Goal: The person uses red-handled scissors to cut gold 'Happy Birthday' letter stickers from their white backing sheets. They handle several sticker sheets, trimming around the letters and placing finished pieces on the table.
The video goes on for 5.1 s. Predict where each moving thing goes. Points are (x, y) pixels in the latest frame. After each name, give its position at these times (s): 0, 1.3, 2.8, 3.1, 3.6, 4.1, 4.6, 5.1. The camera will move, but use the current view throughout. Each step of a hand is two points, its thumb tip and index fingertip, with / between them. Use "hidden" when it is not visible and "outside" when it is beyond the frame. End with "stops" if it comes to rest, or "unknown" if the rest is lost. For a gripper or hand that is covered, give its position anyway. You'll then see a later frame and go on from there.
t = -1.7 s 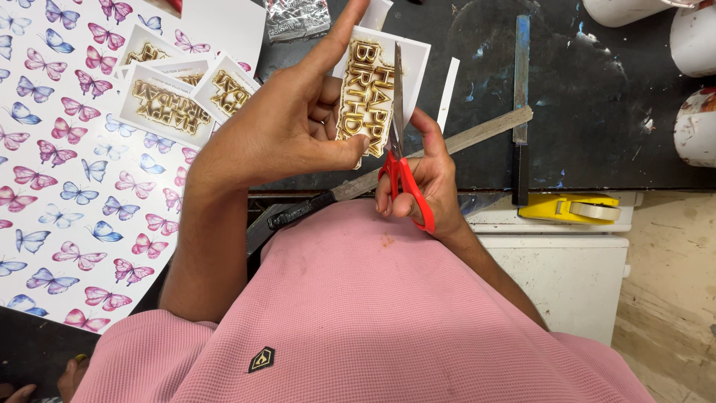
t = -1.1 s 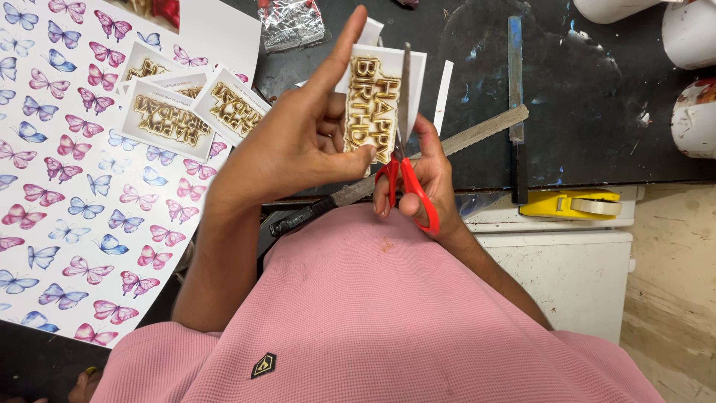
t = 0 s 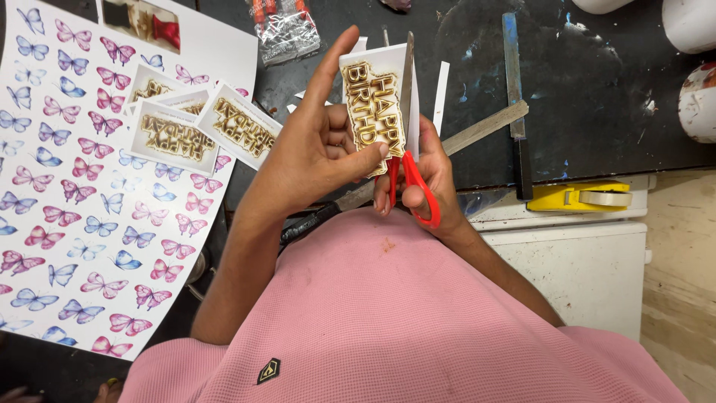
gold Happy Birthday sticker on white backing: (376, 107) (386, 119) (367, 110) (372, 114) (374, 117) (371, 117) (365, 106) (379, 123)
left hand: (378, 149)/(343, 32) (372, 116)/(368, 87) (352, 94)/(334, 54) (361, 101)/(348, 57) (363, 103)/(350, 61) (359, 105)/(347, 66) (353, 90)/(336, 51) (367, 111)/(358, 68)
right hand: (419, 202)/(402, 112) (419, 200)/(402, 107) (398, 202)/(408, 102) (404, 200)/(410, 102) (416, 202)/(406, 105) (420, 204)/(401, 109) (437, 191)/(388, 109) (438, 206)/(400, 115)

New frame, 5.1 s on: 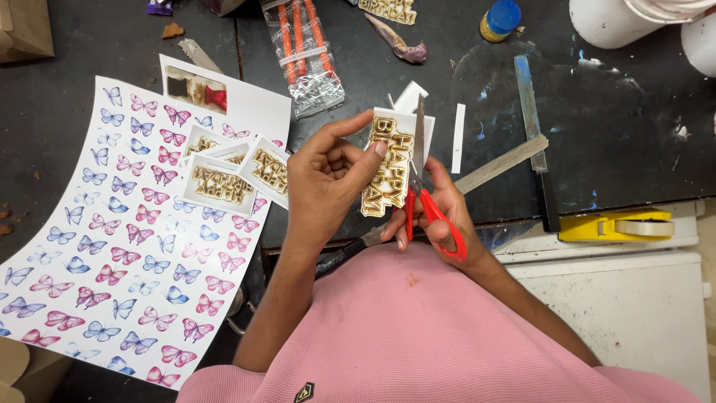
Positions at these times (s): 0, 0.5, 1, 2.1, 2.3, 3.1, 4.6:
left hand: (380, 151)/(371, 118) (380, 152)/(371, 117) (378, 153)/(369, 118) (380, 154)/(368, 125) (380, 155)/(369, 123) (390, 158)/(374, 130) (381, 158)/(363, 130)
right hand: (446, 230)/(413, 154) (432, 238)/(412, 155) (429, 238)/(412, 153) (433, 235)/(414, 153) (433, 238)/(414, 154) (448, 231)/(417, 153) (425, 233)/(414, 150)

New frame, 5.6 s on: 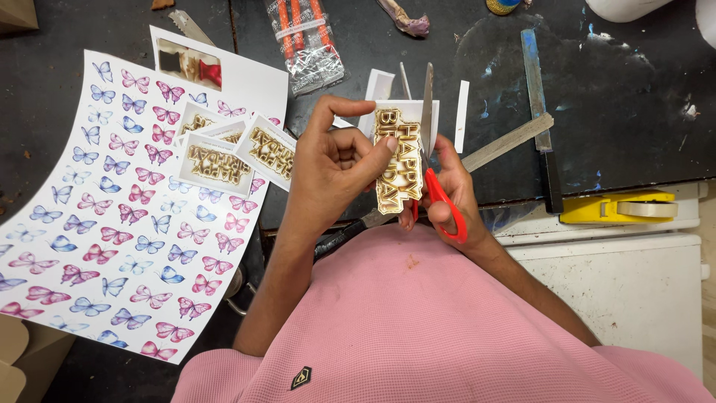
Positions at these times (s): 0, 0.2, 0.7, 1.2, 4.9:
red-handled scissors: (427, 166) (428, 163) (436, 158) (441, 154) (394, 120)
gold Happy Birthday sticker on white backing: (402, 154) (404, 153) (409, 150) (412, 146) (313, 101)
right hand: (444, 214)/(419, 133) (442, 214)/(419, 133) (454, 206)/(414, 130) (445, 197)/(408, 130) (365, 160)/(378, 137)

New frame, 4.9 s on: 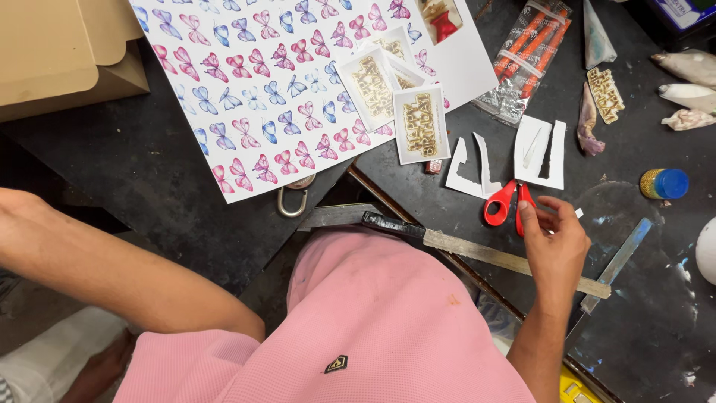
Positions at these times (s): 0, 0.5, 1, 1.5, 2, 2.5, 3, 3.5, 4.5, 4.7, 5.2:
red-handled scissors: (520, 179) (520, 179) (520, 179) (520, 179) (520, 179) (520, 179) (520, 179) (520, 179) (549, 191) (511, 225) (481, 226)
gold Happy Birthday sticker on white backing: (539, 152) (539, 152) (539, 152) (539, 152) (539, 152) (616, 141) (534, 155) (457, 149) (447, 156) (443, 155) (460, 178)
right hand: (525, 204)/(542, 199) (653, 218)/(684, 143) (569, 204)/(565, 202) (630, 211)/(632, 208) (555, 206)/(583, 197) (612, 161)/(615, 163) (573, 188)/(565, 180) (512, 187)/(513, 178) (540, 224)/(560, 187) (525, 277)/(509, 216) (507, 273)/(475, 220)

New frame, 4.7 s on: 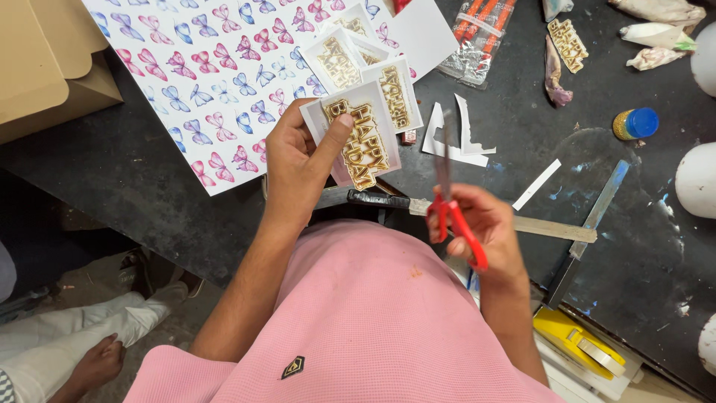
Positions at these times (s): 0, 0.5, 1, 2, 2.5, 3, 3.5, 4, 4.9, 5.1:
red-handled scissors: (445, 199) (418, 204) (442, 185) (443, 185) (437, 190) (443, 191) (442, 188) (455, 180) (455, 197) (455, 199)
gold Happy Birthday sticker on white backing: (356, 139) (371, 159) (413, 186) (416, 187) (407, 179) (412, 178) (409, 171) (430, 150) (418, 163) (420, 164)
left hand: (346, 119)/(343, 109) (366, 137)/(365, 127) (405, 166)/(400, 155) (410, 162)/(408, 152) (408, 158)/(415, 141) (419, 157)/(426, 145) (418, 150)/(418, 119) (432, 157)/(426, 109) (415, 165)/(433, 119) (415, 164)/(437, 122)
right hand: (456, 248)/(442, 190) (438, 247)/(411, 199) (454, 231)/(426, 180) (437, 234)/(433, 181) (445, 239)/(429, 186) (452, 242)/(432, 188) (443, 239)/(434, 184) (449, 227)/(445, 177) (467, 246)/(446, 186) (471, 249)/(449, 190)

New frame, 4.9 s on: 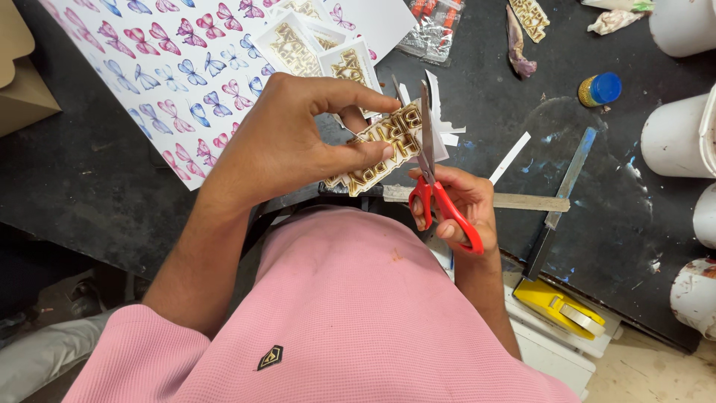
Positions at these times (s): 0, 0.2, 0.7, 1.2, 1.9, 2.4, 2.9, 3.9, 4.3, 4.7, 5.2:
red-handled scissors: (428, 179) (429, 181) (428, 183) (427, 183) (424, 183) (421, 183) (432, 182) (442, 172) (475, 156) (522, 137) (532, 131)
gold Happy Birthday sticker on white backing: (384, 149) (386, 150) (390, 148) (394, 148) (390, 150) (391, 148) (407, 157) (421, 165) (466, 133) (511, 116) (521, 115)
left hand: (380, 152)/(393, 101) (380, 151)/(398, 104) (387, 150)/(407, 106) (385, 153)/(412, 113) (382, 151)/(404, 113) (388, 145)/(407, 108) (406, 162)/(417, 122) (425, 169)/(416, 136) (371, 104)/(368, 54) outside outside
right hand: (445, 229)/(420, 168) (449, 231)/(423, 172) (448, 233)/(420, 176) (448, 236)/(421, 178) (432, 233)/(414, 177) (427, 232)/(413, 178) (448, 230)/(419, 183) (447, 217)/(444, 160) (457, 176)/(477, 161) (507, 156)/(517, 151) (513, 150)/(532, 144)

